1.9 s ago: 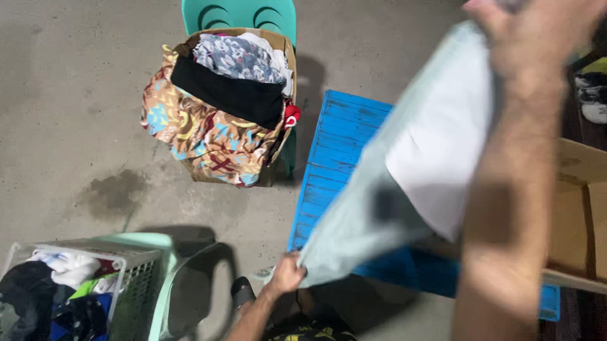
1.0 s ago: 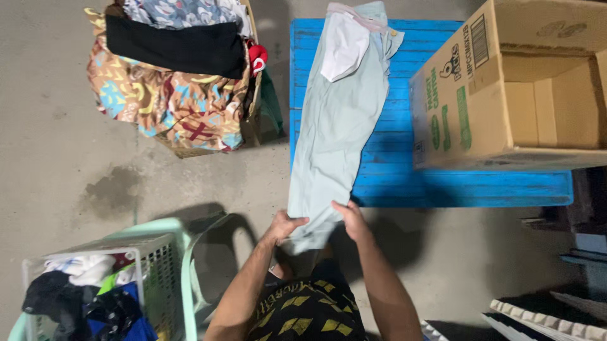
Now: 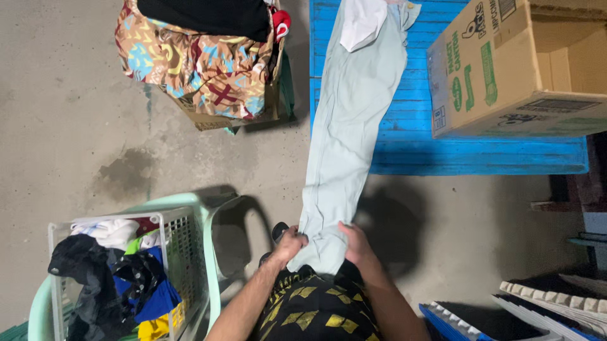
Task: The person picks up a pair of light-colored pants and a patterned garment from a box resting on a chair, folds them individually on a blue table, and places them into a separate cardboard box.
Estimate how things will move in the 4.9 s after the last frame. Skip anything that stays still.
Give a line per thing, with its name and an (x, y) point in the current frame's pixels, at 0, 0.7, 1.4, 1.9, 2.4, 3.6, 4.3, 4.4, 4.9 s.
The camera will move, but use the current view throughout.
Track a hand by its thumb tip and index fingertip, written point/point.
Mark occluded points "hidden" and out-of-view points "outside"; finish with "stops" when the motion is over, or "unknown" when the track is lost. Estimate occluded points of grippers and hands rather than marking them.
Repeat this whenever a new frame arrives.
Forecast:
light mint-colored pants: (349, 123) (347, 141) (356, 142) (361, 142) (376, 171) (371, 128) (341, 132) (338, 134) (341, 126)
open cardboard box with green print: (526, 66) (526, 66) (526, 66) (526, 66) (526, 66) (526, 66) (550, 54) (545, 72) (568, 89)
left hand: (307, 241)/(303, 228) (320, 263)/(314, 249) (323, 272)/(323, 267) (326, 277)/(329, 268) (349, 327)/(354, 312) (371, 121)/(352, 111) (327, 143)/(321, 146) (324, 141)/(317, 144) (323, 136)/(318, 141)
right hand: (337, 222)/(327, 218) (358, 243)/(357, 237) (379, 255)/(363, 253) (378, 268)/(387, 253) (407, 302)/(394, 293) (425, 167)/(421, 165) (450, 84)/(493, 59) (457, 91)/(507, 65) (509, 138)/(542, 137)

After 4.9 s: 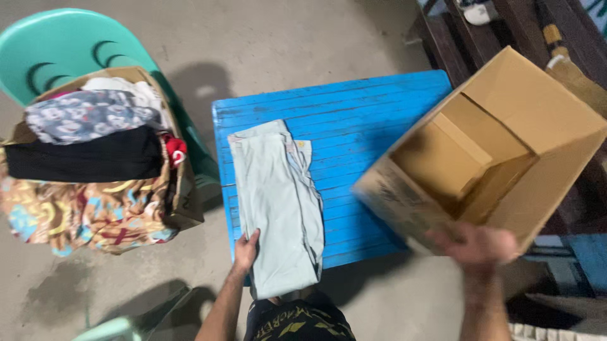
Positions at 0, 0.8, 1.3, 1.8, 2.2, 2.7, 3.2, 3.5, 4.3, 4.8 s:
light mint-colored pants: (278, 208) (281, 206) (288, 210) (292, 207) (291, 212) (293, 210) (294, 218) (297, 226) (294, 221) (296, 209)
open cardboard box with green print: (484, 161) (475, 128) (459, 137) stops
left hand: (258, 227)/(257, 227) (263, 252)/(266, 256) (269, 256)/(273, 250) (275, 259)/(273, 254) (277, 264)/(275, 258) (280, 280)/(270, 278) (276, 274)/(270, 273) (271, 216)/(255, 212) (262, 203)/(241, 197) (303, 223)/(289, 201)
right hand: (433, 227)/(465, 222) (430, 218)/(448, 219) (311, 264)/(309, 254) (311, 271)/(308, 262) (314, 276)/(312, 271) (323, 260)/(332, 267) (320, 250)/(333, 251) (295, 191)/(308, 191) (292, 167)/(293, 165) (331, 298)/(330, 285)

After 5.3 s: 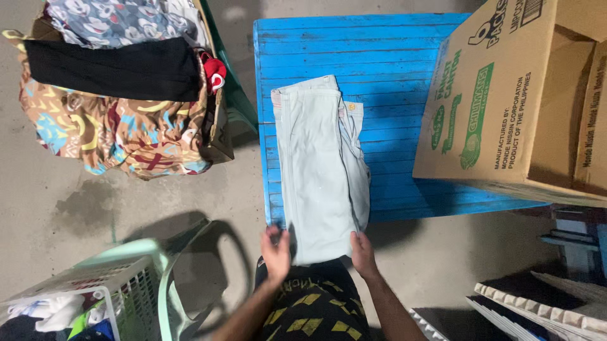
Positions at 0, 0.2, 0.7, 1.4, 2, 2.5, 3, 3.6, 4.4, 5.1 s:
light mint-colored pants: (319, 170) (319, 169) (320, 168) (329, 180) (329, 180) (325, 178) (329, 180) (327, 192) (326, 190) (321, 177)
left hand: (286, 231)/(277, 226) (291, 245)/(288, 246) (302, 247)/(291, 241) (310, 252)/(309, 250) (312, 250)/(306, 261) (299, 250)/(288, 247) (305, 253)/(298, 252) (304, 264)/(299, 265) (308, 268)/(301, 273) (307, 255)/(298, 261)
right hand: (351, 231)/(343, 235) (352, 230)/(351, 228) (340, 245)/(343, 245) (356, 243)/(351, 240) (355, 242)/(360, 246) (345, 236)/(357, 239) (344, 222)/(357, 218) (300, 134)/(302, 110) (304, 124)/(314, 111) (322, 180)/(327, 164)

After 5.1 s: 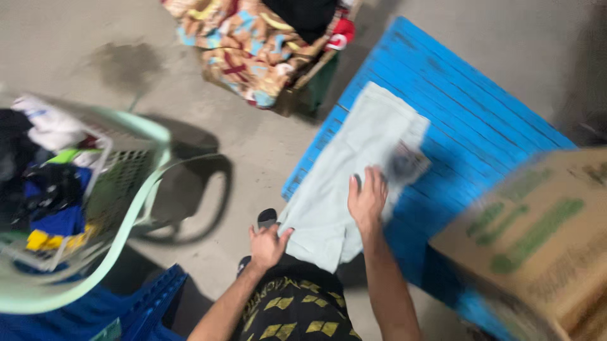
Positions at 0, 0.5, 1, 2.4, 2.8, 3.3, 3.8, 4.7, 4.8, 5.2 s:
light mint-colored pants: (351, 177) (351, 176) (353, 186) (362, 168) (358, 167) (358, 163) (354, 157) (354, 155) (357, 155) (372, 196)
left hand: (292, 233)/(279, 233) (290, 230)/(280, 231) (293, 233)/(284, 217) (316, 173)/(310, 174) (317, 169)/(309, 168) (319, 165)/(311, 154) (326, 196)/(323, 188) (326, 192)/(335, 177) (322, 201)/(335, 172) (347, 163)/(356, 119)
right hand: (352, 180)/(366, 170) (335, 241)/(339, 246) (320, 260)/(318, 245) (319, 217)/(343, 214) (332, 207)/(338, 214) (336, 206)/(338, 210) (368, 193)/(369, 188) (346, 195)/(350, 179) (350, 188)/(350, 179) (394, 176)/(390, 174)

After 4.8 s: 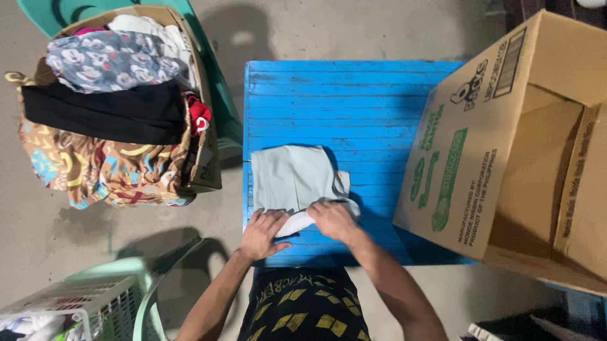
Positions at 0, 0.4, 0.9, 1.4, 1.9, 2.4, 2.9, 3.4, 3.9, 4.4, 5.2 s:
light mint-colored pants: (299, 187) (320, 224) (321, 193) (318, 192) (310, 197) (302, 196) (303, 199) (305, 200) (308, 200) (311, 199) (311, 206)
left hand: (290, 247)/(286, 215) (278, 214)/(268, 169) (284, 206)/(272, 200) (272, 227)/(280, 228) (274, 225)/(268, 225) (311, 245)/(315, 211) (310, 252)/(311, 210) (311, 252)/(310, 212) (314, 251)/(310, 213) (309, 231)/(311, 217) (290, 190)/(261, 181)
right hand: (312, 215)/(309, 207) (328, 195)/(329, 191) (306, 224)/(312, 206) (310, 219)/(306, 213) (299, 242)/(294, 232) (344, 221)/(348, 206) (335, 239)/(338, 226) (354, 182)/(348, 184) (366, 162)/(358, 171) (337, 215)/(339, 219) (316, 205)/(321, 188)

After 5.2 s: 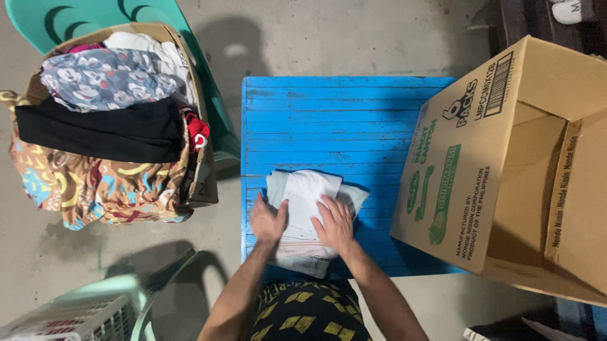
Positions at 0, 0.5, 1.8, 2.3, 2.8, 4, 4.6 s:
light mint-colored pants: (308, 220) (306, 228) outside (519, 144) (509, 180) (394, 191) (354, 184)
open cardboard box with green print: (507, 175) (507, 175) (484, 158) (514, 210) (542, 217) (503, 192) (442, 168)
left hand: (287, 204)/(257, 195) (292, 218)/(284, 197) (440, 230)/(426, 213) (521, 260)/(519, 223) (498, 281)/(461, 247) (385, 197)/(373, 181) (337, 228)/(316, 211)
right hand: (313, 220)/(319, 203) (313, 212)/(316, 195) outside (538, 130)/(543, 120) (509, 182)/(508, 165) (394, 166)/(385, 160) (354, 224)/(341, 219)

